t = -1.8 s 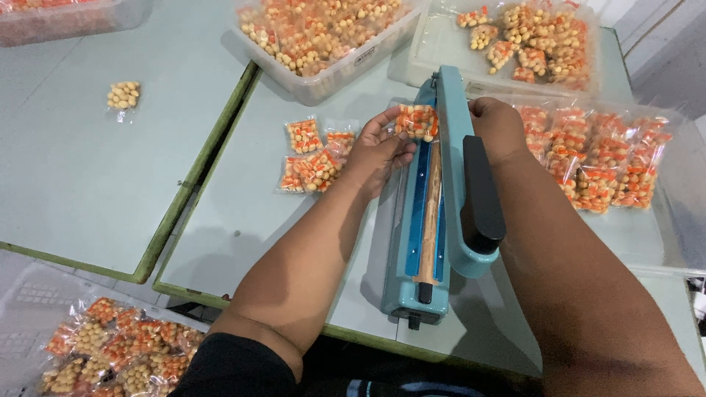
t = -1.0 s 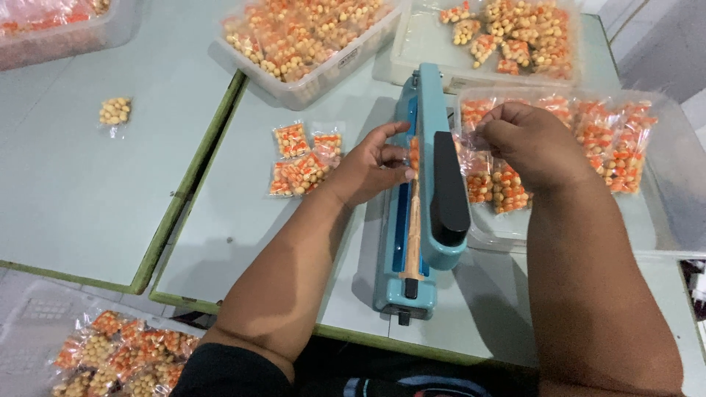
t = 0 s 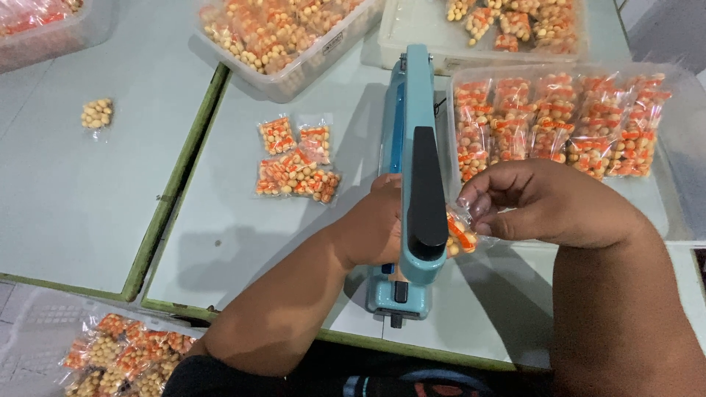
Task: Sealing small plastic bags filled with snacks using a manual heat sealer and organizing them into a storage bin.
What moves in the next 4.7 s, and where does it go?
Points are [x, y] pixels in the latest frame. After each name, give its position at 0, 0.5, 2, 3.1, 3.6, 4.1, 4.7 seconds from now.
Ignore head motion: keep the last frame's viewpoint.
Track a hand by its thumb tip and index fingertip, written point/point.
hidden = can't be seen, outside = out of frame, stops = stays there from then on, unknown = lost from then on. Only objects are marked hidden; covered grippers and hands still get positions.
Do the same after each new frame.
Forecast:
small clear and orange snack bag: [632, 154] [632, 154] [632, 154] [655, 148] [532, 220] [439, 269] hidden
left hand: [435, 199]/[434, 204] [444, 251]/[434, 235] [307, 173]/[309, 133] [359, 175]/[356, 152] [409, 202]/[420, 187] [449, 250]/[441, 244] [434, 231]/[436, 249]
right hand: [482, 227]/[463, 209] [489, 230]/[469, 208] [669, 111]/[680, 112] [685, 121]/[700, 138] [551, 180]/[561, 177] [459, 231]/[469, 235] [445, 248]/[451, 226]

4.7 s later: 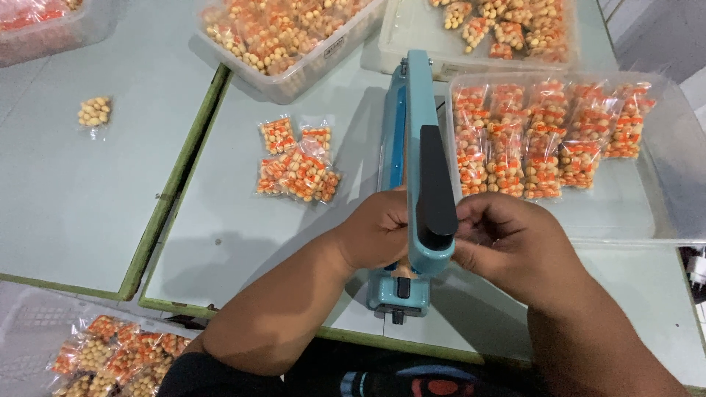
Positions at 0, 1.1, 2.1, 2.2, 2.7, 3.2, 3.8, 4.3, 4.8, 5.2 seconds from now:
small clear and orange snack bag: hidden [410, 256] [409, 248] [408, 253] [409, 249] [397, 165] [401, 136] [392, 123] stops
left hand: [437, 229]/[439, 246] [433, 230]/[440, 226] [428, 205]/[434, 207] [430, 217]/[431, 221] [429, 210]/[429, 214] [408, 198]/[389, 138] [386, 137]/[375, 141] [376, 126]/[373, 118] [377, 124]/[368, 116] [375, 124]/[371, 110]
right hand: [447, 246]/[452, 225] [450, 237]/[472, 256] [462, 218]/[468, 231] [456, 219]/[460, 227] [450, 212]/[453, 226] [450, 127]/[447, 133] [448, 101]/[443, 107] [442, 98]/[442, 105] [452, 83]/[455, 93] [435, 205]/[421, 155]

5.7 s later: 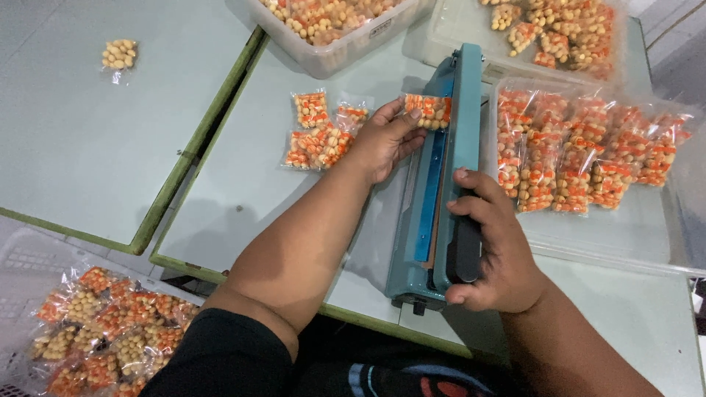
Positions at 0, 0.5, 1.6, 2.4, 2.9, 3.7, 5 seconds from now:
left hand: [418, 112]/[406, 98] [418, 108]/[412, 102] [432, 121]/[420, 121] [435, 125]/[420, 122] [454, 146]/[424, 125] [466, 157]/[432, 126] [466, 164]/[435, 126]
right hand: [452, 299]/[451, 205] [432, 311]/[442, 222] [444, 317]/[446, 224] [446, 317]/[446, 224] [444, 315]/[446, 223] stops

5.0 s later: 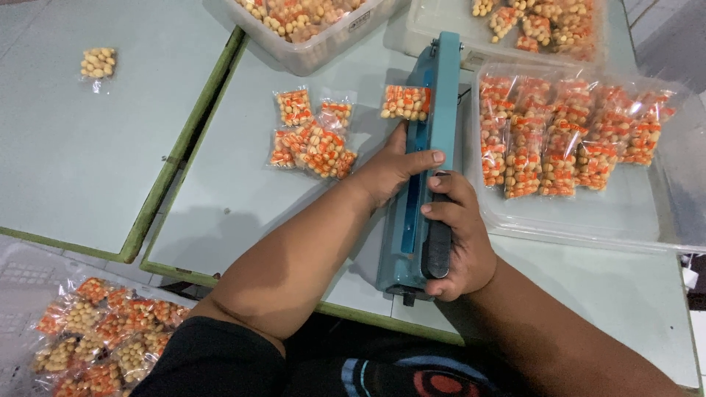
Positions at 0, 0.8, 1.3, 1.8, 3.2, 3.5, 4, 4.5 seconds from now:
teal heat sealer with black handle: [436, 170] [450, 161] [457, 159] stops
small clear and orange snack bag: [406, 103] [412, 106] [412, 104] [407, 105] [402, 100] [402, 100] [405, 98] [327, 94]
left hand: [446, 154]/[417, 117] [389, 106]/[393, 89] [389, 101]/[392, 87] [382, 106]/[389, 92] [372, 103]/[384, 88] [368, 102]/[383, 88] [367, 101]/[383, 87] [322, 91]/[305, 60]
right hand: [428, 303]/[424, 215] [498, 211]/[462, 133] [479, 83]/[485, 105] [453, 100]/[457, 111] [457, 86]/[449, 105] [440, 108]/[449, 120] [455, 103]/[460, 114] [510, 65]/[500, 76]

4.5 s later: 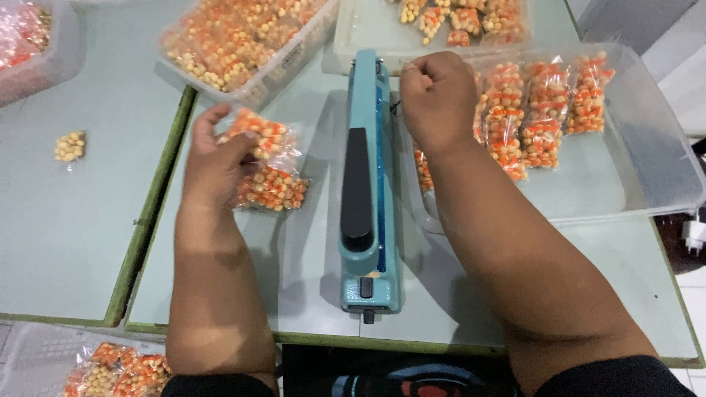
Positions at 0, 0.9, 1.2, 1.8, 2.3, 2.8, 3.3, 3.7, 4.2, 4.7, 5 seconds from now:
small clear and orange snack bag: [259, 136] [263, 148] [263, 150] [260, 147] [250, 149] stops
small clear and orange snack bag: [542, 144] [542, 144] [542, 144] [538, 158] [498, 162] [351, 234] [351, 237] [345, 249] [338, 174] [350, 135] [352, 125]
left hand: [251, 135]/[231, 110] [270, 149]/[248, 137] [280, 155]/[259, 141] [293, 165]/[276, 147] [350, 188]/[354, 168] [374, 194]/[386, 205] [370, 204]/[377, 203] [375, 220]/[375, 219] [338, 146]/[341, 141] [355, 153]/[344, 125] [349, 142]/[343, 119]
right hand: [415, 73]/[411, 85] [561, 116]/[579, 99] [553, 126]/[572, 102] [545, 133]/[560, 146] [531, 125]/[532, 128] [399, 198]/[399, 194] [394, 187]/[395, 192] [384, 201]/[387, 204] [362, 149]/[366, 157] [407, 113]/[410, 118] [421, 113]/[418, 115]

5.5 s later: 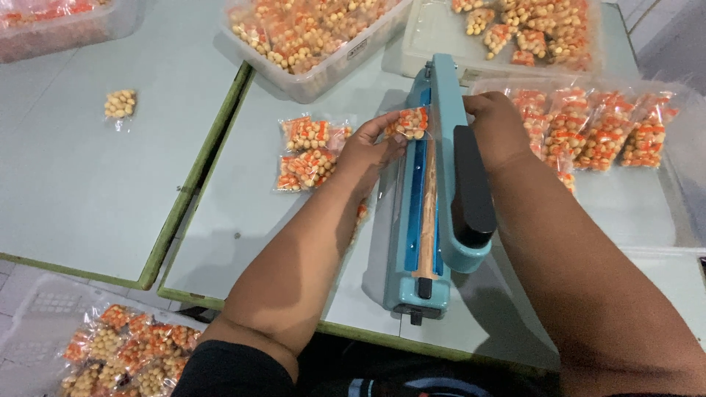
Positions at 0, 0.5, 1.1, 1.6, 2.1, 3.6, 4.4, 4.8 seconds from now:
teal heat sealer with black handle: [450, 179] [450, 179] [450, 179] [439, 188] [434, 190] stops
right hand: [453, 122]/[451, 102] [451, 129]/[435, 124] [544, 135]/[462, 117] [453, 297]/[439, 192] [424, 306]/[430, 216] [429, 318]/[430, 224] [427, 319]/[430, 225] [419, 318]/[429, 226]

